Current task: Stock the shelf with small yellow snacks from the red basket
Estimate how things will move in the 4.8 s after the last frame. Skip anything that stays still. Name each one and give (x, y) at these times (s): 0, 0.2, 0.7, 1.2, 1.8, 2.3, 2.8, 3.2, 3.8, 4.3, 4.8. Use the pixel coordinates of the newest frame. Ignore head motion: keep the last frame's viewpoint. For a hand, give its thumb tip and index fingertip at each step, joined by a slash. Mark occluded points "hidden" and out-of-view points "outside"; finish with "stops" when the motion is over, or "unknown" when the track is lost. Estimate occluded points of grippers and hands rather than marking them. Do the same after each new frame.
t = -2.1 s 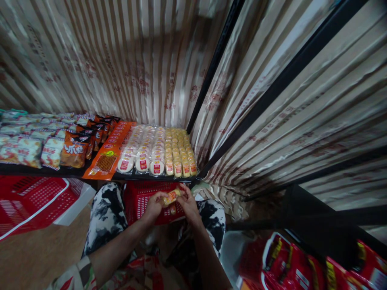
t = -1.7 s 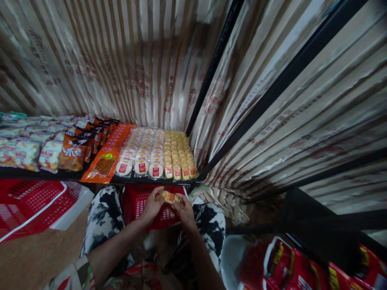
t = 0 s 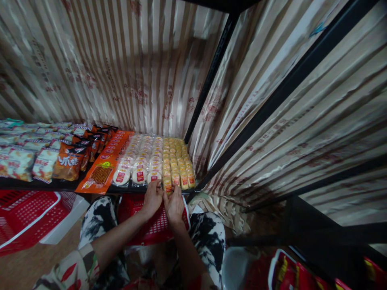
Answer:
small yellow snack packet: (167, 184) (168, 184) (167, 183) (167, 181) (168, 180) (168, 179) (168, 178) (168, 179) (167, 179) (168, 175) (168, 175)
left hand: (160, 190)/(161, 181) (162, 192)/(166, 183) (164, 192)/(168, 182) (163, 192)/(166, 180) (163, 193)/(167, 184) (163, 192)/(167, 182) (164, 191)/(167, 182) (164, 194)/(170, 185) (165, 190)/(171, 184) (162, 191)/(170, 184) (153, 184)/(154, 176)
right hand: (166, 191)/(172, 185) (167, 191)/(171, 186) (168, 193)/(168, 186) (168, 193)/(168, 184) (168, 195)/(168, 184) (168, 193)/(168, 182) (168, 193)/(168, 182) (174, 196)/(172, 186) (175, 198)/(173, 187) (173, 193)/(169, 182) (171, 191)/(166, 180)

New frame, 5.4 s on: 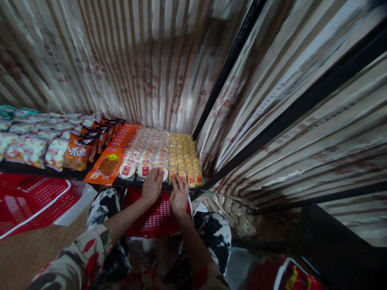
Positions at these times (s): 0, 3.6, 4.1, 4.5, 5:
small yellow snack packet: hidden hidden (159, 212) (163, 211) (168, 211)
left hand: (161, 180)/(164, 173) (158, 207)/(158, 210) (159, 205)/(156, 208) (160, 205)/(159, 205) (164, 203)/(165, 203)
right hand: (176, 189)/(172, 177) (152, 215)/(150, 211) (159, 221)/(160, 209) (161, 220)/(162, 210) (163, 221)/(165, 208)

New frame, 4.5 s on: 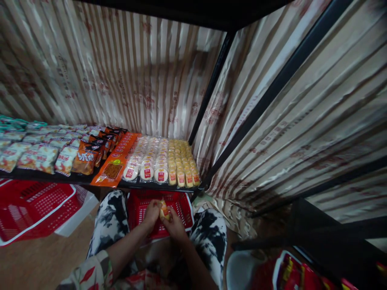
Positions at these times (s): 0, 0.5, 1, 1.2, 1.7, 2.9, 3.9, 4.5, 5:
small yellow snack packet: (164, 210) (169, 208) (170, 204) (169, 201) (170, 200) (174, 188) (174, 181) stops
left hand: (162, 204)/(161, 204) (166, 201)/(166, 201) (168, 194)/(166, 197) (168, 192)/(168, 194) (170, 190)/(168, 192) (171, 188)/(172, 185) (172, 181)/(171, 176) stops
right hand: (163, 218)/(163, 210) (165, 217)/(167, 207) (170, 207)/(168, 202) (172, 204)/(169, 200) (171, 204)/(169, 200) (176, 193)/(177, 190) (177, 191)/(177, 182) (180, 190)/(180, 178) (180, 189)/(180, 178)

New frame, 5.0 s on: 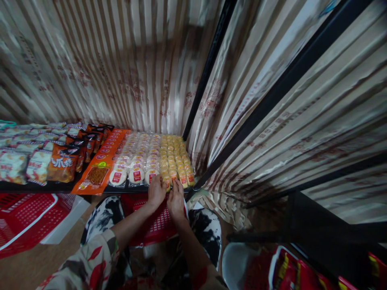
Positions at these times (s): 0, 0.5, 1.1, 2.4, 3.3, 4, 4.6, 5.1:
small yellow snack packet: (166, 183) (168, 184) (175, 188) (177, 185) (178, 189) (181, 188) (180, 185) (180, 183)
left hand: (164, 182)/(163, 178) (165, 184)/(165, 180) (172, 188)/(173, 184) (174, 187)/(175, 185) (166, 191)/(171, 185) (171, 192)/(176, 180) (169, 190)/(176, 179) (166, 190)/(175, 179)
right hand: (173, 191)/(173, 179) (174, 192)/(173, 180) (181, 196)/(181, 182) (180, 195)/(182, 182) (176, 195)/(183, 185) (179, 193)/(186, 185) (179, 189)/(185, 182) (178, 188)/(185, 179)

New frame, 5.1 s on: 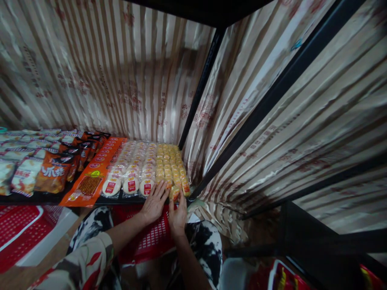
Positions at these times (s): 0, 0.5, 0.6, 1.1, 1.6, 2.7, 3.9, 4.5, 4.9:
left hand: (161, 201)/(170, 189) (159, 208)/(166, 195) (160, 208)/(166, 195) (160, 208)/(164, 195) (167, 207)/(171, 195) stops
right hand: (173, 199)/(180, 189) (171, 199)/(179, 190) (170, 198)/(179, 188) (168, 193)/(175, 185) (175, 206)/(182, 198) (174, 198)/(179, 189) (177, 193)/(183, 185) (177, 192)/(184, 186) (178, 195)/(183, 188)

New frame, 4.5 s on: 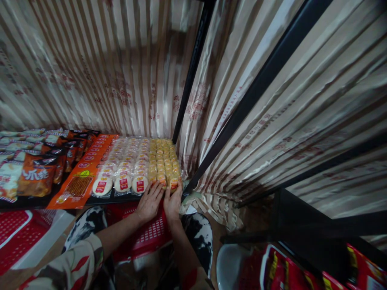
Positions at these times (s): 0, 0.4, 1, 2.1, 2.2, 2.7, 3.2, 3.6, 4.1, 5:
left hand: (160, 202)/(164, 190) (160, 204)/(164, 190) (159, 203)/(164, 190) (166, 197)/(170, 187) (166, 197)/(171, 187) (167, 198)/(175, 188) (165, 198)/(172, 188) (162, 199)/(168, 190) (159, 201)/(165, 192) (166, 198)/(172, 189)
right hand: (170, 187)/(177, 180) (171, 190)/(176, 183) (169, 192)/(175, 185) (171, 195)/(173, 183) (170, 195)/(173, 183) (171, 196)/(177, 182) (168, 194)/(175, 182) (169, 195)/(175, 183) (168, 201)/(173, 187) (167, 200)/(171, 187)

